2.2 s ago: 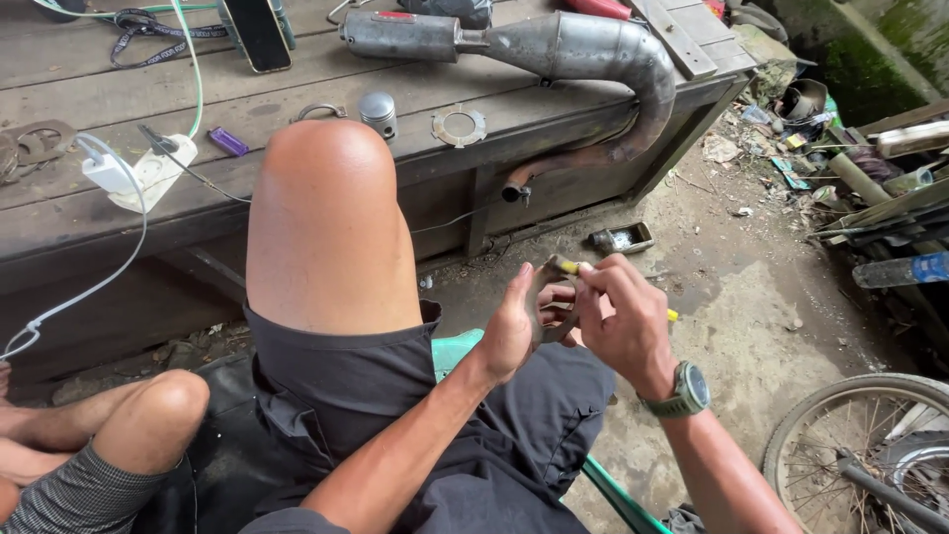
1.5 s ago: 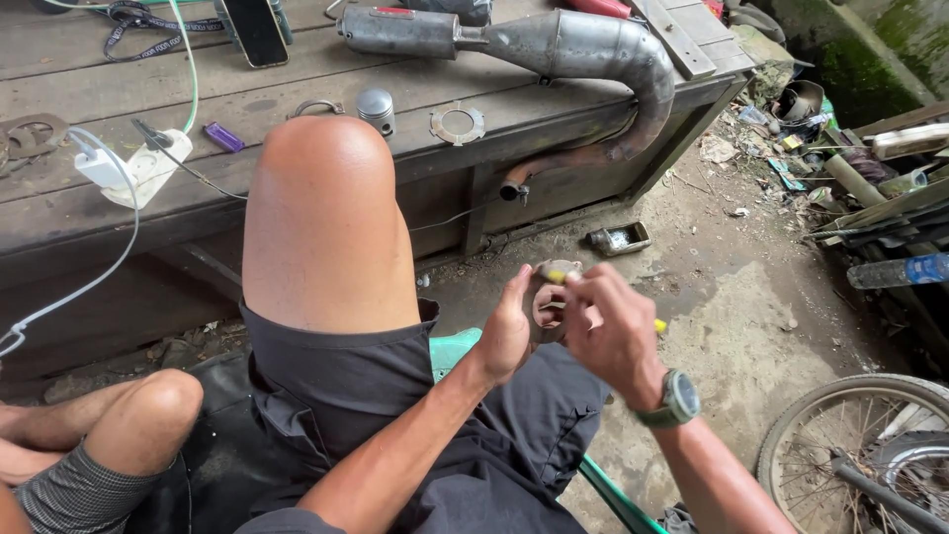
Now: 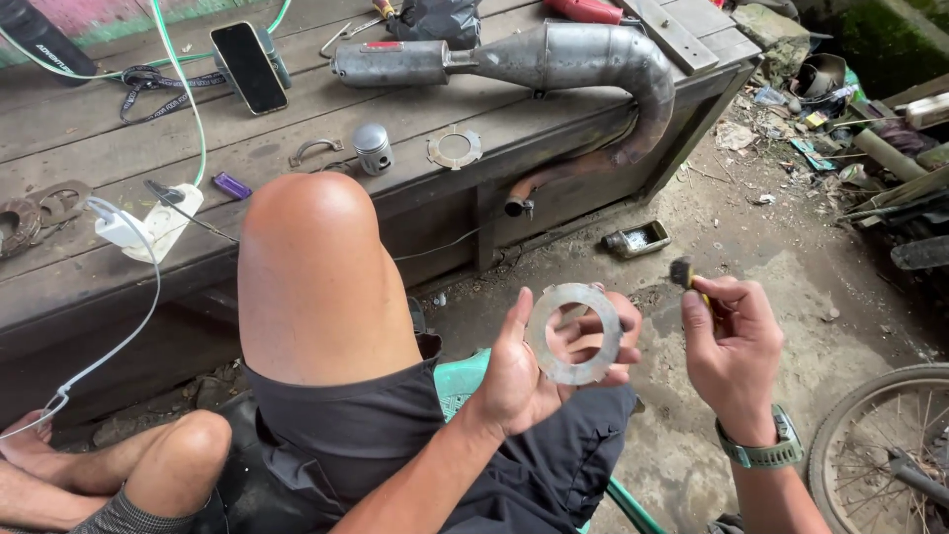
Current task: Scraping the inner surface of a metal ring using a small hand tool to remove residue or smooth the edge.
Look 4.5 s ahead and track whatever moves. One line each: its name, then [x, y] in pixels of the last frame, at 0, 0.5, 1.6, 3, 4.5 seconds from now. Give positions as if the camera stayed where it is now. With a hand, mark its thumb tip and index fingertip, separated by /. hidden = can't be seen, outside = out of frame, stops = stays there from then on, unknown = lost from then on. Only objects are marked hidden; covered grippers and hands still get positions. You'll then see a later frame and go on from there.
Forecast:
flat silver metal ring plate: [574, 334] [559, 327] [569, 337] [570, 342] [555, 327]
small yellow-handled wire brush: [701, 294] [621, 319] stops
left hand: [526, 289]/[618, 304] [516, 290]/[583, 285] [543, 303]/[592, 297] [546, 305]/[596, 299] [522, 296]/[579, 281]
right hand: [689, 297]/[698, 293] [603, 316]/[609, 315] [596, 316]/[598, 323] [593, 316]/[596, 320] [601, 320]/[604, 330]

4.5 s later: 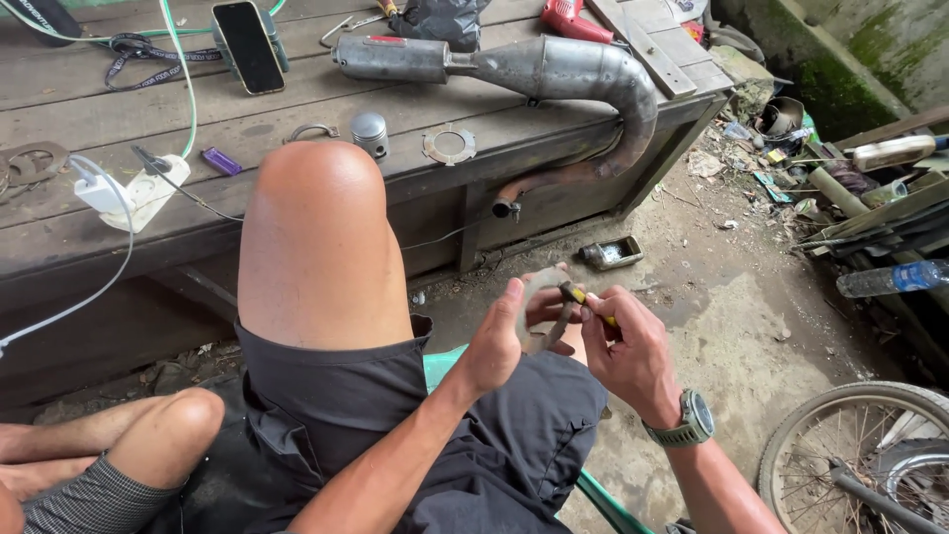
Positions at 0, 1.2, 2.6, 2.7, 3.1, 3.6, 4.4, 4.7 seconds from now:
flat silver metal ring plate: [544, 311] [531, 306] [519, 299] [516, 295] [521, 300] [520, 302] [516, 299] [511, 296]
small yellow-handled wire brush: [599, 310] [587, 309] [577, 313] [571, 324] [575, 317] [579, 314] [574, 330] [569, 328]
left hand: [516, 279]/[568, 271] [498, 267]/[554, 256] [479, 250]/[558, 271] [472, 251]/[550, 268] [480, 254]/[557, 274] [482, 252]/[556, 274] [472, 252]/[556, 273] [464, 249]/[546, 268]
right hand: [586, 308]/[589, 318] [576, 308]/[579, 319] [571, 314]/[573, 326] [561, 323]/[560, 335] [568, 321]/[571, 333] [572, 315]/[572, 327] [562, 331]/[563, 341] [553, 326]/[557, 337]

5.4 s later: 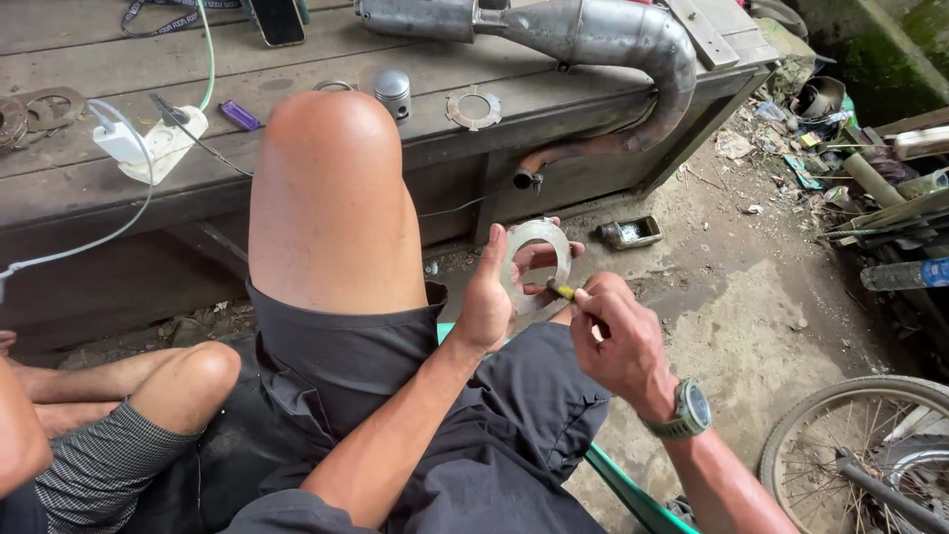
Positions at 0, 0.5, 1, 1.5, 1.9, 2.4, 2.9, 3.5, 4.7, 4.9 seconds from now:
small yellow-handled wire brush: [587, 306] [655, 287] [683, 277] [650, 289] [582, 301] [585, 300] [590, 283] [595, 286] [583, 294] [585, 291]
left hand: [490, 218]/[570, 240] [480, 217]/[556, 214] [486, 220]/[566, 212] [486, 218]/[553, 201] [498, 241]/[528, 191] [470, 236]/[539, 199] [487, 233]/[562, 222] [500, 233]/[565, 238] [490, 238]/[547, 236] [490, 235]/[552, 231]
right hand: [578, 305]/[581, 317] [649, 283]/[649, 289] [670, 278]/[676, 276] [638, 292]/[643, 285] [568, 307]/[573, 297] [570, 304]/[575, 301] [580, 280]/[579, 279] [585, 281]/[585, 284] [576, 296]/[576, 302] [577, 292]/[577, 298]

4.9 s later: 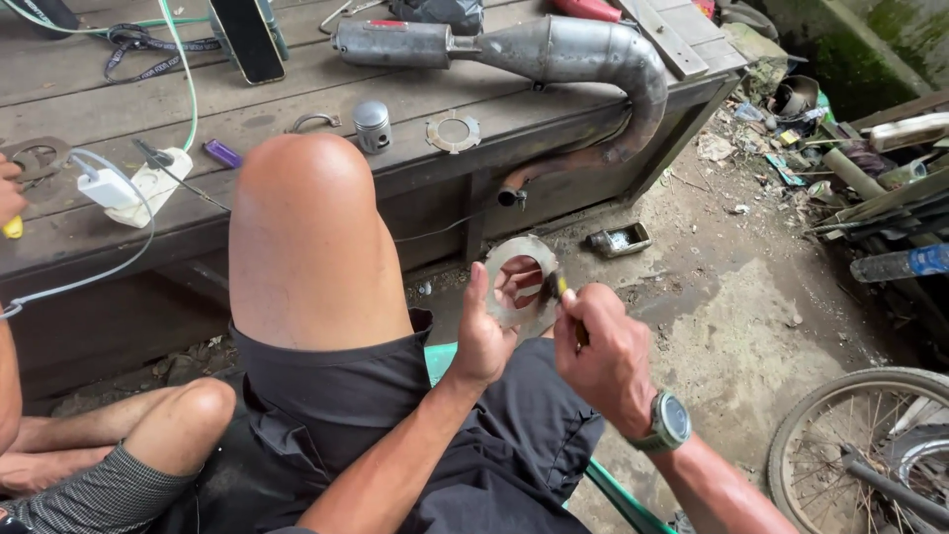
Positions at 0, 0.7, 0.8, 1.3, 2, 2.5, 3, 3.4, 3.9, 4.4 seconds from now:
small yellow-handled wire brush: [572, 311] [569, 309] [570, 306] [572, 299] [571, 301] [569, 311] [580, 293] [575, 300] [567, 309] [577, 288]
right hand: [565, 312]/[565, 318] [561, 311]/[563, 322] [564, 304]/[568, 317] [563, 297]/[566, 308] [565, 302]/[565, 312] [562, 310]/[562, 321] [570, 288]/[571, 302] [568, 299]/[566, 309] [562, 309]/[561, 319] [570, 283]/[569, 301]

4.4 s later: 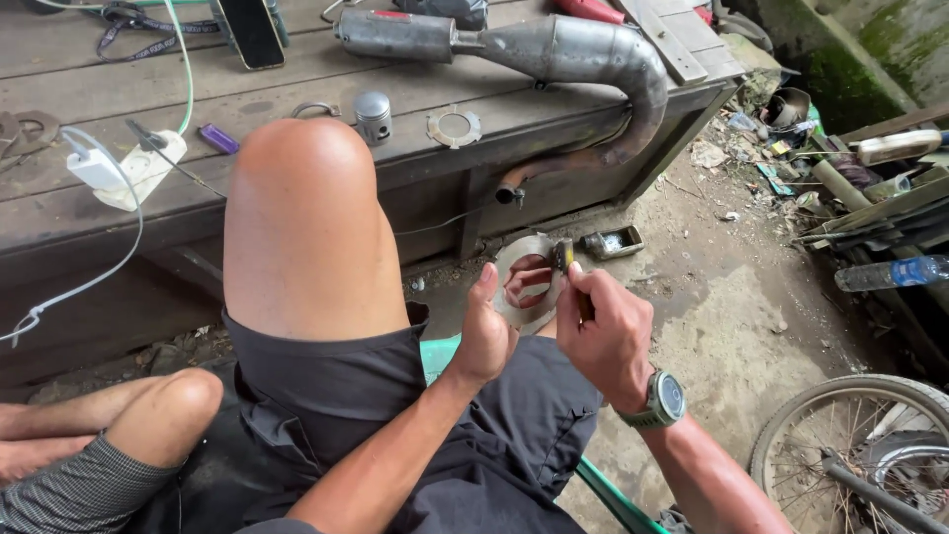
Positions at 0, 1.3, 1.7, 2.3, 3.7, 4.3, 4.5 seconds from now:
small yellow-handled wire brush: [578, 285] [566, 311] [572, 300] [567, 309] [567, 298] [567, 299] [578, 287]
left hand: [488, 260]/[547, 252] [482, 253]/[539, 248] stops
right hand: [571, 280]/[569, 298] [560, 307]/[558, 315] [564, 301]/[563, 310] [557, 304]/[559, 314] [559, 298]/[560, 307] [560, 299]/[558, 310] [568, 289]/[571, 297]

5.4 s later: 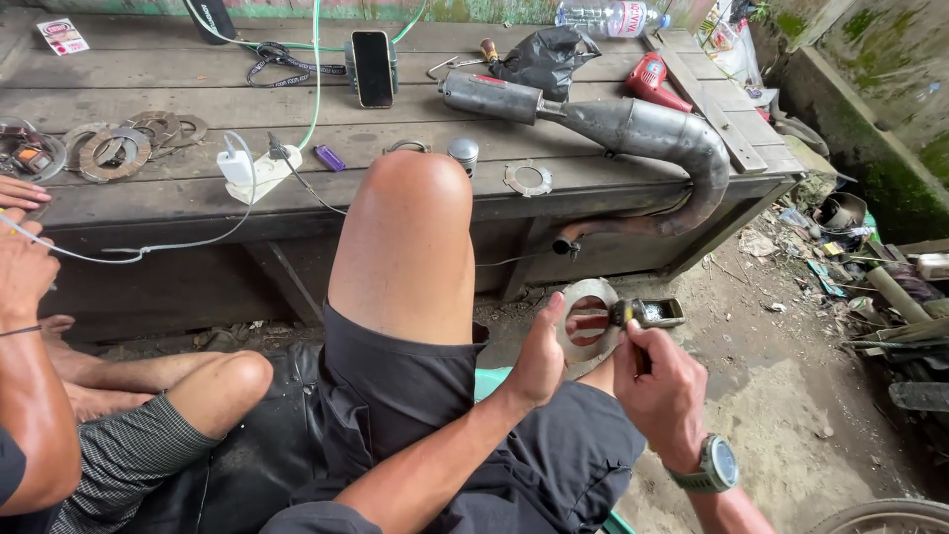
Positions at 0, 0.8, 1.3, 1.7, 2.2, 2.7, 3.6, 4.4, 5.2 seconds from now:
small yellow-handled wire brush: [635, 341] [634, 339] [632, 340] [642, 336] [629, 345] [635, 342] [612, 359] [620, 348] [612, 357]
left hand: [563, 295]/[612, 304] [560, 290]/[611, 294] [557, 294]/[605, 301] [563, 296]/[613, 305] [548, 299]/[574, 287] [544, 299]/[578, 304] [549, 288]/[587, 292] [542, 292]/[571, 297] [547, 287]/[582, 287]
right hand: [621, 341]/[629, 348] [620, 342]/[628, 352] [621, 342]/[627, 352] [627, 336]/[638, 343] [618, 350]/[625, 357] [628, 341]/[629, 350] [606, 352]/[603, 361] [615, 347]/[613, 353] [604, 353]/[602, 360]

